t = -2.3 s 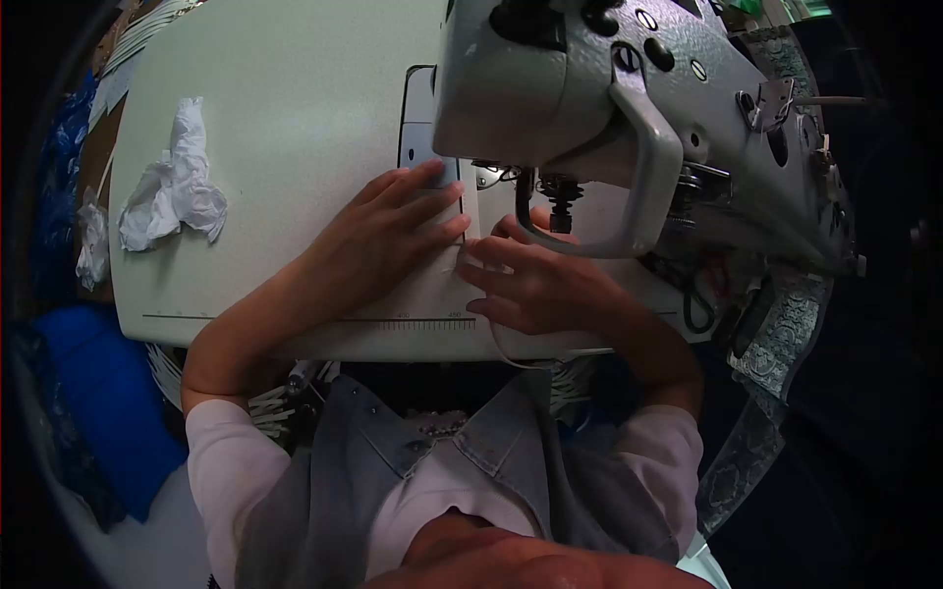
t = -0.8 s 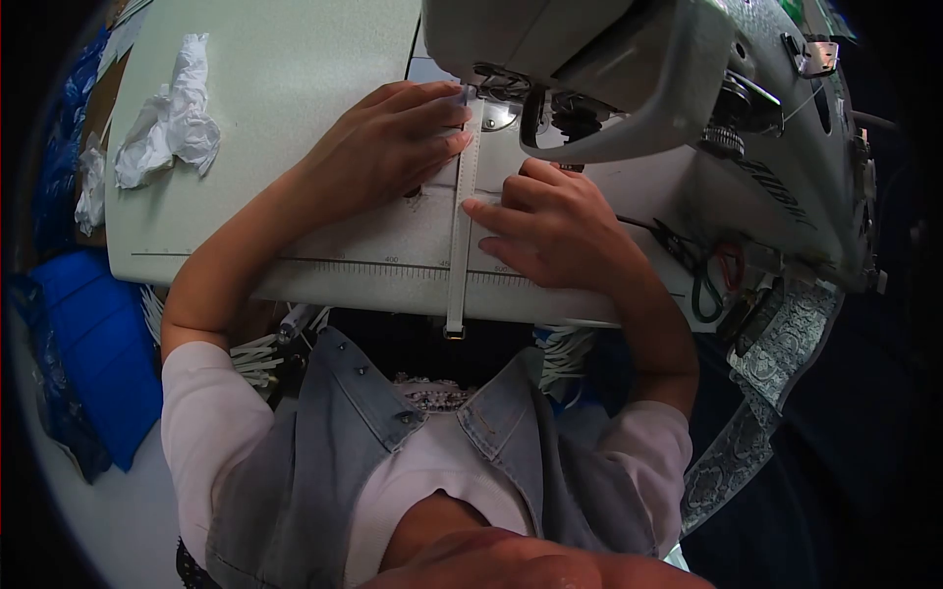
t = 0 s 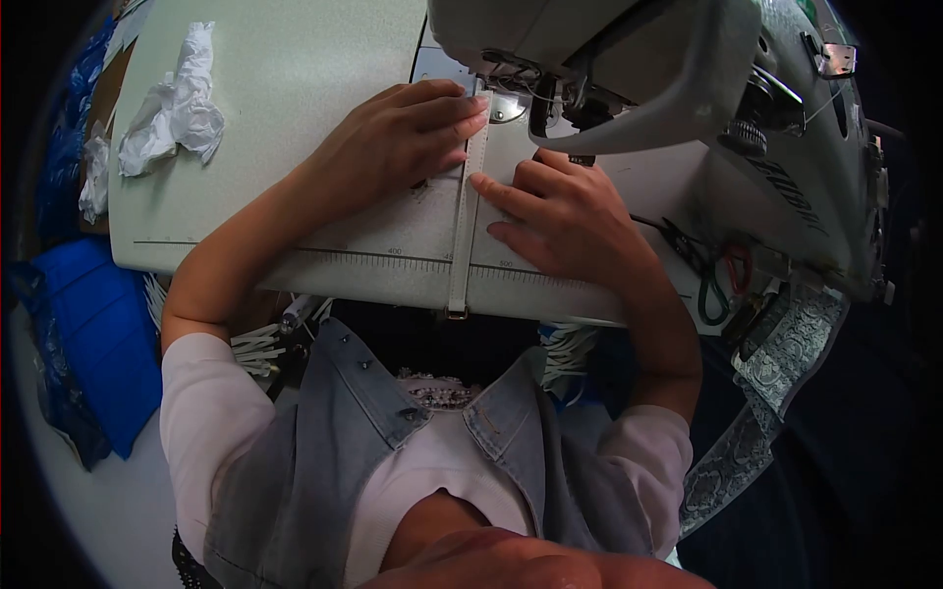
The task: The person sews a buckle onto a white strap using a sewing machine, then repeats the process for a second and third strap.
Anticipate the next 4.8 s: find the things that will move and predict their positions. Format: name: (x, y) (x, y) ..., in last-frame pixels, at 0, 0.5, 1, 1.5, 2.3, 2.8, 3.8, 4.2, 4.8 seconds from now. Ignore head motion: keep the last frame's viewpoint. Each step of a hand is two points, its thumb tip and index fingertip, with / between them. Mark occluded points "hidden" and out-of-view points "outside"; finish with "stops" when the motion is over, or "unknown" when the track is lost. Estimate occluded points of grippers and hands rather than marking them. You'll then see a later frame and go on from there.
white strap with gold buckles at both ends: (476, 147) (476, 144) (474, 140) (470, 153) (472, 154) (475, 141) (474, 146) (384, 163) (256, 352)
left hand: (451, 157)/(482, 119) (460, 150)/(484, 113) (464, 155)/(484, 111) (464, 172)/(490, 119) (461, 173)/(490, 119) (466, 164)/(492, 111) (477, 160)/(495, 124) (422, 322)/(421, 308) (97, 261)/(98, 214)
right hand: (502, 230)/(478, 183) (501, 225)/(476, 177) (634, 290)/(650, 243) (856, 288)/(863, 272) (847, 294)/(846, 273) (829, 327)/(834, 320) (795, 297)/(798, 277) (428, 354)/(418, 348) (415, 432)/(407, 434)

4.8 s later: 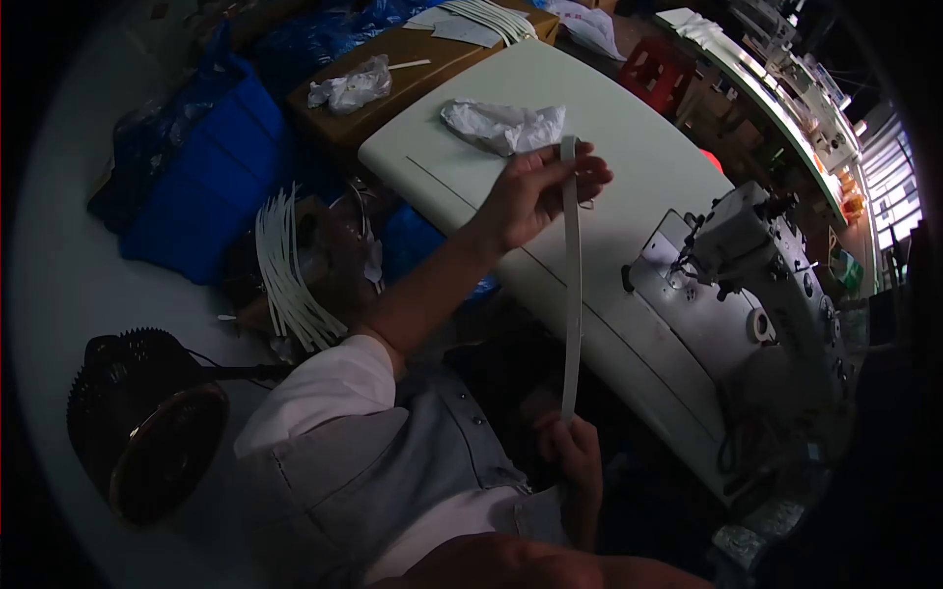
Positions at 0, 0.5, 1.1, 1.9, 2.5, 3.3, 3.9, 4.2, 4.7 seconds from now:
white strap with gold buckles at both ends: (573, 280) (548, 309) (545, 320) (534, 306) (505, 427) (532, 443) stops
left hand: (567, 157)/(589, 151) (494, 162)/(503, 137) (464, 178)/(482, 150) (449, 173)/(460, 159) (573, 320)/(584, 321) (599, 374)/(606, 381) (592, 357)/(582, 384) (587, 352)/(581, 380) (588, 354)/(592, 382)
right hand: (555, 421)/(536, 426) (591, 435)/(576, 447) (591, 441)/(580, 454) (628, 456)/(621, 460) (637, 389)/(629, 368) (619, 390)/(609, 360) stops

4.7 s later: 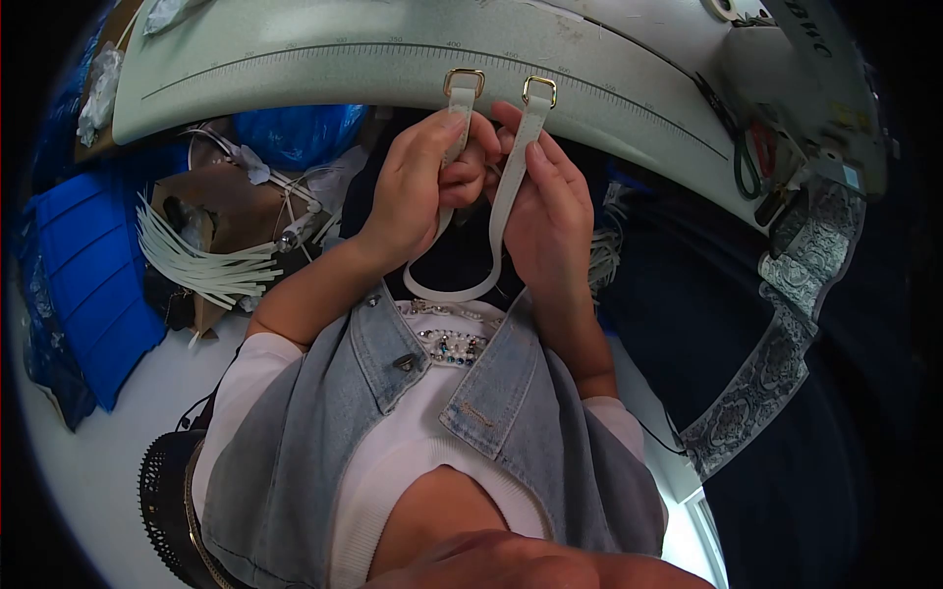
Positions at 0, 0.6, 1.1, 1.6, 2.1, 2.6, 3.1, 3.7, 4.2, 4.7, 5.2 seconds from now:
white strap with gold buckles at both ends: (451, 296) (456, 298) (460, 301) (468, 298) (462, 291) (550, 279) (577, 265) hidden hidden hidden hidden
plain white strap: hidden hidden hidden hidden hidden hidden hidden hidden hidden (130, 228) outside
left hand: (450, 115)/(488, 152) (444, 126)/(509, 131) (450, 136)/(521, 144) (501, 160)/(530, 137) (513, 175)/(518, 137) (533, 201)/(536, 172) (551, 267)/(559, 272) (212, 206)/(212, 201) (216, 243)/(214, 244) (140, 234)/(137, 233) unknown
right hand: (537, 144)/(500, 109) (539, 164)/(506, 116) (548, 171)/(511, 123) (565, 174)/(532, 124) (564, 166)/(530, 123) (683, 237)/(675, 219) (591, 260)/(584, 263) (586, 225)/(594, 215) (638, 206)/(638, 188) (574, 194)/(581, 185) (438, 57)/outside

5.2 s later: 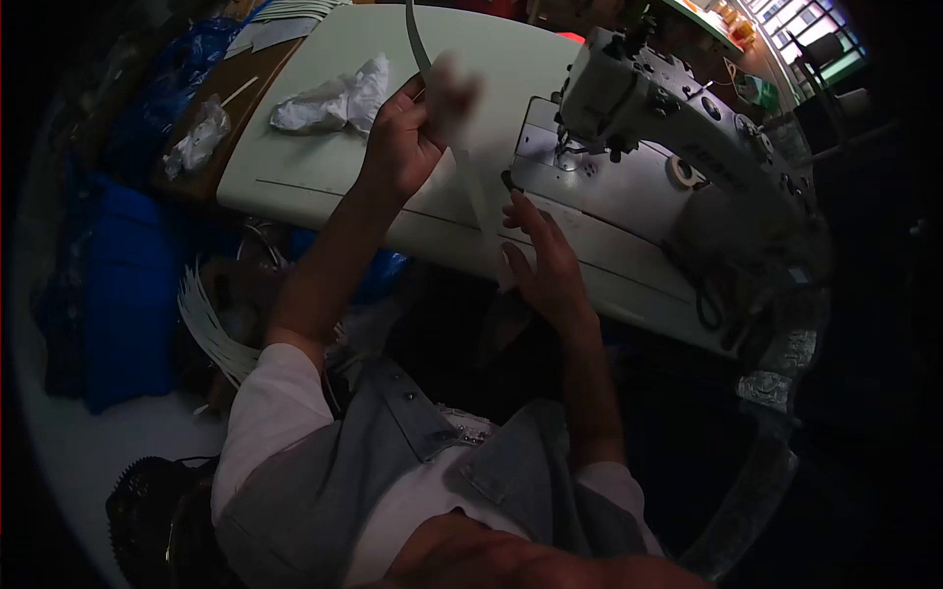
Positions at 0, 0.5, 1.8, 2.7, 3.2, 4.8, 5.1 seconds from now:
plain white strap: (455, 147) (518, 204) (551, 188) (554, 171) stops
left hand: (437, 92)/(451, 66) (510, 137)/(505, 107) (552, 149)/(551, 144) (539, 142)/(540, 136) (495, 171)/(508, 162) (526, 146)/(533, 137) (542, 161)/(543, 146)
right hand: (507, 248)/(512, 194) (521, 271)/(515, 251) (554, 231)/(550, 211) (559, 219)/(551, 197) (560, 216)/(553, 184) (572, 211)/(557, 187) (573, 210)/(558, 185)

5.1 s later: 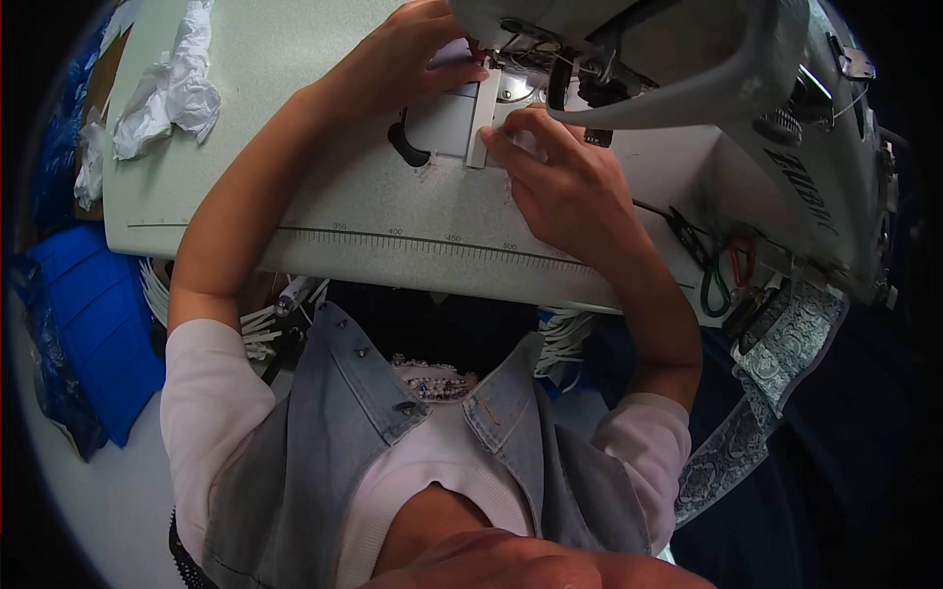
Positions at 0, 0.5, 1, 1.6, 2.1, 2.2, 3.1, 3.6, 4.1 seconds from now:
plain white strap: (486, 96) (487, 93) (488, 92) outside outside outside outside outside outside
crumpled white plastic bag: (171, 94) (171, 94) (171, 94) (179, 85) (174, 84) (170, 87) (175, 108) (159, 114) (173, 99)
left hand: (466, 81)/(468, 52) (447, 85)/(462, 48) (464, 62)/(471, 43) (153, 100)/(151, 92) (141, 105)/(133, 107) (143, 122)/(133, 119) (161, 155)/(153, 136) (125, 143)/(111, 128) (162, 126)/(161, 117)
right hand: (522, 171)/(489, 137) (524, 169)/(489, 133) (528, 171)/(495, 134) (507, 137)/(499, 124) (516, 140)/(507, 126) (518, 143)/(508, 128) (523, 144)/(508, 132) (527, 140)/(512, 128) (528, 140)/(517, 127)

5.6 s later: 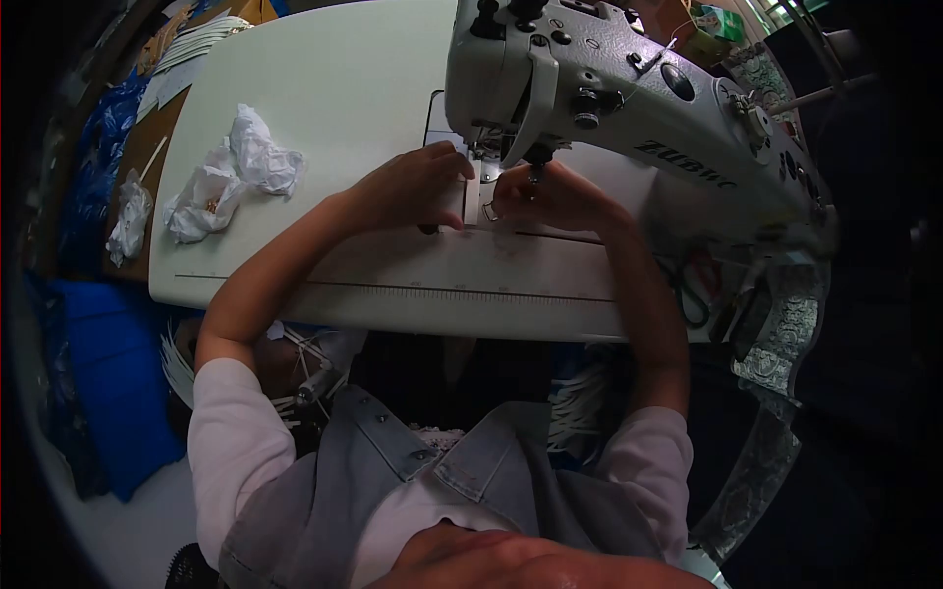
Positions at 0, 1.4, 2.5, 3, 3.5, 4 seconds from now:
plain white strap: (473, 188) (465, 169) (474, 168) stops
gold metal buckle: (492, 211) hidden (474, 184) stops
left hand: (462, 208)/(467, 187) (460, 162)/(457, 150) (465, 189)/(466, 177) stops
right hand: (493, 211)/(501, 211) (478, 181)/(482, 182) (506, 199)/(494, 187) (499, 207)/(486, 178) (505, 208)/(508, 208) (506, 202)/(499, 186)

